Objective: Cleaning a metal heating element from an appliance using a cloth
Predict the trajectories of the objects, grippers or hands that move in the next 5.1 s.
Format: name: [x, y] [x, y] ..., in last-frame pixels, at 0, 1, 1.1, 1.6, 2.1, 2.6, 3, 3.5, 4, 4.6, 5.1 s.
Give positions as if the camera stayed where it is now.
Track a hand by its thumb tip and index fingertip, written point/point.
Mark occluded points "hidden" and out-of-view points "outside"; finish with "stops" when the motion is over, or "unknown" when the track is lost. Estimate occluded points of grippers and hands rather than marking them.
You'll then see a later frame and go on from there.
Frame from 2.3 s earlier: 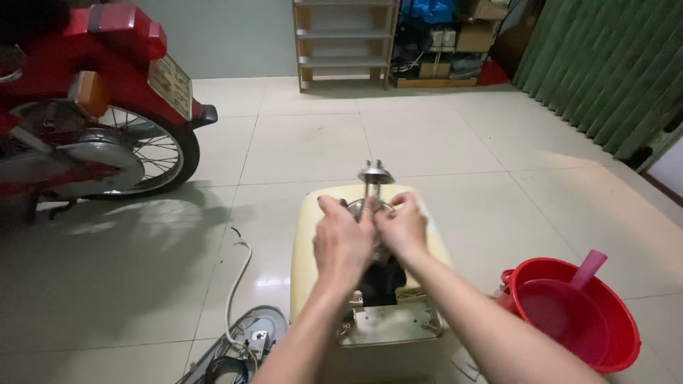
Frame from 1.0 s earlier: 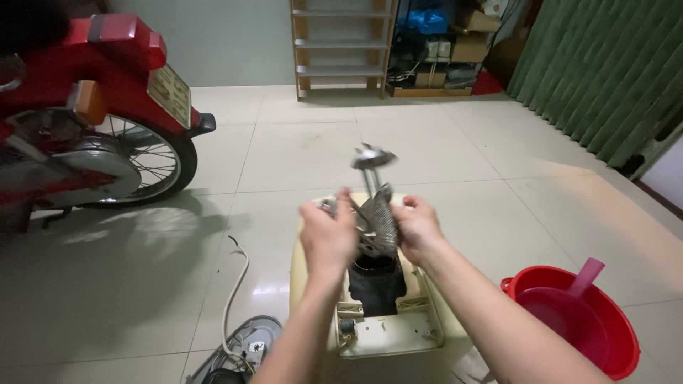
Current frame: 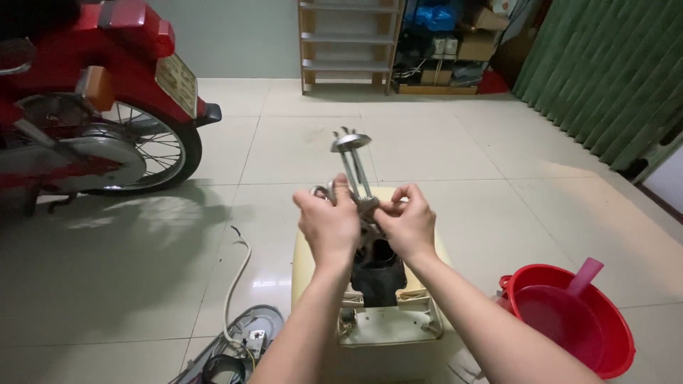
metal heating element: [355, 181] [346, 172] [344, 162] [374, 168] [401, 210] [367, 204] [388, 211] [388, 206] [381, 201] [378, 220] [372, 203]
grey mesh cleaning cloth: [368, 215] [366, 214] [361, 210] [389, 200] [416, 210] [410, 202] [417, 203] [421, 204] [421, 203] [430, 213] [420, 213]
left hand: [342, 176]/[323, 196] [331, 166]/[316, 192] [329, 167]/[313, 191] [381, 178]/[351, 194] [401, 209]/[378, 220] [360, 202]/[331, 205] [387, 213]/[356, 208] [381, 216]/[350, 205] [367, 215]/[340, 202] [353, 218]/[332, 212] [360, 223]/[332, 206]
right hand: [380, 215]/[393, 205] [371, 207]/[395, 201] [360, 196]/[386, 198] [390, 204]/[411, 198] [426, 190]/[441, 184] [429, 185]/[452, 181] [442, 175]/[431, 177] [436, 177]/[425, 174] [436, 177]/[425, 176] [432, 184]/[425, 191] [424, 193]/[413, 191]

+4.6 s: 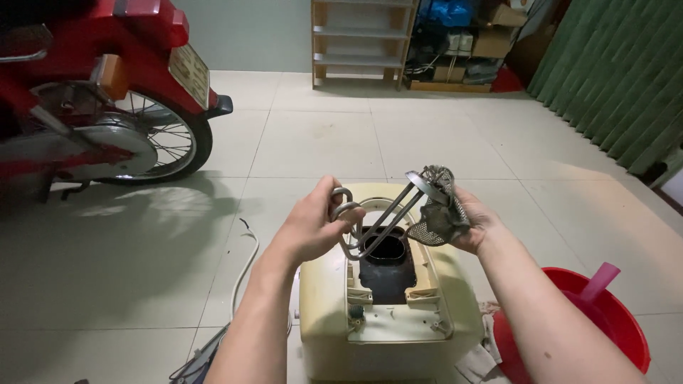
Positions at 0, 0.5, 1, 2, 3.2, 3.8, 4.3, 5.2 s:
metal heating element: [387, 217] [381, 199] [386, 189] [381, 202] [373, 217] [372, 208] [380, 200] [378, 192]
grey mesh cleaning cloth: [439, 211] [428, 211] [427, 206] [426, 174] [425, 190] [424, 190] [423, 190] [414, 189]
left hand: [362, 214]/[341, 207] [369, 219]/[341, 200] [370, 213]/[347, 190] [367, 220]/[349, 198] [355, 211]/[335, 202] [360, 208]/[336, 191] [372, 209]/[345, 193] [377, 204]/[349, 186]
right hand: [441, 182]/[434, 189] [433, 190]/[422, 188] [437, 177]/[426, 176] [413, 183]/[427, 166] [423, 187]/[435, 177] [422, 185]/[441, 179] [424, 186]/[438, 183] [414, 186]/[424, 182]

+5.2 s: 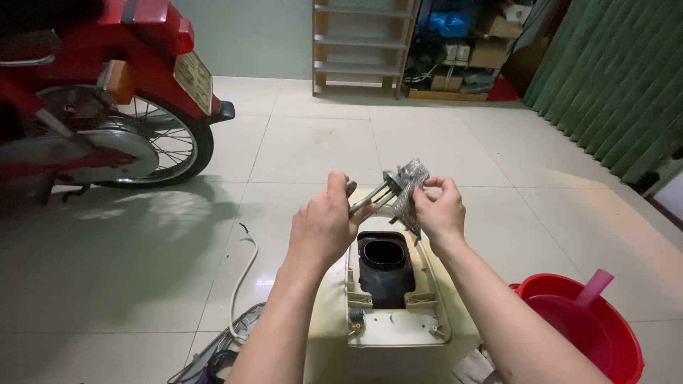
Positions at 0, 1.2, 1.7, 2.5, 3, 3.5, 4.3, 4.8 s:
metal heating element: [376, 196] [382, 195] [385, 199] [370, 223] [377, 239] [375, 235] [366, 255] [364, 240]
grey mesh cleaning cloth: [411, 194] [396, 169] [400, 172] [417, 160] [419, 157] [415, 170] [393, 200] [393, 182]
left hand: [374, 208]/[347, 190] [388, 202]/[365, 186] [395, 203]/[367, 187] [316, 202]/[313, 194] [302, 213]/[318, 201] [305, 208]/[316, 196] [315, 217]/[321, 212] [309, 211]/[315, 209]
right hand: [410, 191]/[420, 187] [406, 177]/[414, 159] [412, 179]/[421, 173] [445, 151]/[435, 145] [436, 158]/[427, 142] [429, 166]/[424, 165] [414, 221]/[391, 212] [408, 199]/[391, 181]

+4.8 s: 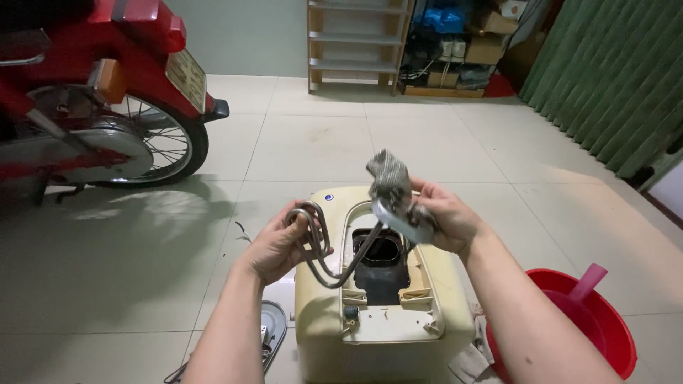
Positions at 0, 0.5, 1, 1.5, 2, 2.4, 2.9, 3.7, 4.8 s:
metal heating element: [363, 240] [350, 206] [372, 200] [378, 200] [372, 202] [380, 202] [378, 203] [379, 241] [375, 214]
grey mesh cleaning cloth: [391, 181] [408, 193] [415, 187] [418, 182] [419, 183] [465, 171] [388, 183] [414, 198] [446, 196]
left hand: [307, 211]/[313, 209] [336, 201]/[318, 196] [372, 204]/[348, 195] [377, 206]/[353, 195] [374, 191]/[343, 192] [387, 200]/[358, 195] [392, 207]/[363, 197] [354, 218]/[346, 208] [326, 177]/[323, 184]
right hand: [407, 198]/[389, 180] [419, 183]/[413, 181] [426, 179]/[423, 175] [432, 168]/[428, 161] [439, 171]/[446, 164] [471, 163]/[482, 161] [398, 190]/[404, 177] [440, 173]/[414, 185] [463, 168]/[454, 159]

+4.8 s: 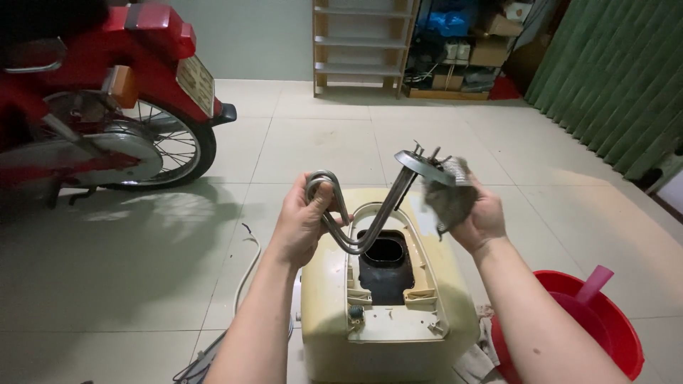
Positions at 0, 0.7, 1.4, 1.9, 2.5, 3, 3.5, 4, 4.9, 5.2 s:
grey mesh cleaning cloth: [449, 196] [441, 190] [436, 192] [435, 180] [437, 182] [447, 187] [403, 178] [418, 170] [440, 166] [404, 186]
left hand: [330, 177]/[328, 184] [338, 181]/[339, 191] [341, 178]/[337, 192] [346, 177]/[344, 191] [347, 177]/[343, 192] [350, 180]/[339, 190] [366, 191]/[342, 196] [348, 176]/[345, 198] [369, 189]/[343, 192] [381, 200]/[352, 194]
right hand: [467, 168]/[457, 160] [463, 158]/[431, 161] [464, 155]/[458, 179] [474, 149]/[433, 157] [473, 138]/[447, 159] [477, 158]/[469, 173] [402, 195]/[415, 175] [422, 180]/[433, 166] [445, 179]/[454, 157] [420, 195]/[418, 175]

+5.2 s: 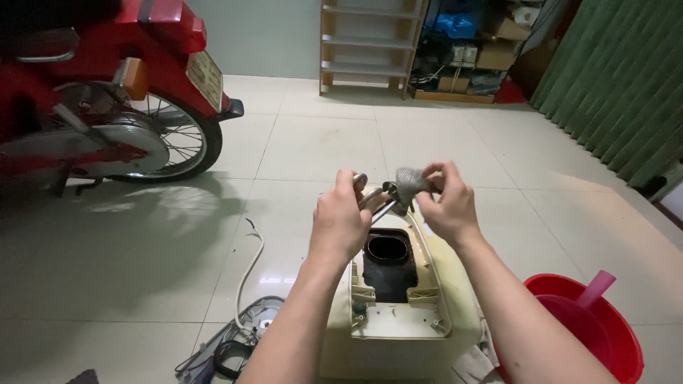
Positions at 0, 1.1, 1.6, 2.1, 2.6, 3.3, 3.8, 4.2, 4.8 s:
metal heating element: [379, 206] [379, 211] [402, 219] [394, 219] [389, 220] [376, 209] [403, 223] stops
grey mesh cleaning cloth: [411, 185] [410, 186] [433, 191] [426, 189] [422, 195] [446, 189] [432, 177] [449, 185] [440, 187]
left hand: [389, 198]/[360, 191] [348, 172]/[342, 194] [393, 179]/[375, 197] [388, 182]/[368, 197] [377, 180]/[360, 196] [347, 164]/[341, 181] [358, 165]/[360, 187] [359, 168]/[361, 191] [354, 174]/[359, 195]
right hand: [426, 194]/[425, 175] [411, 197]/[425, 177] [441, 188]/[443, 181] [430, 188]/[427, 180] [428, 194]/[423, 182] [493, 174]/[448, 176] [497, 162]/[448, 171] [503, 153]/[450, 162] [489, 164]/[442, 169]

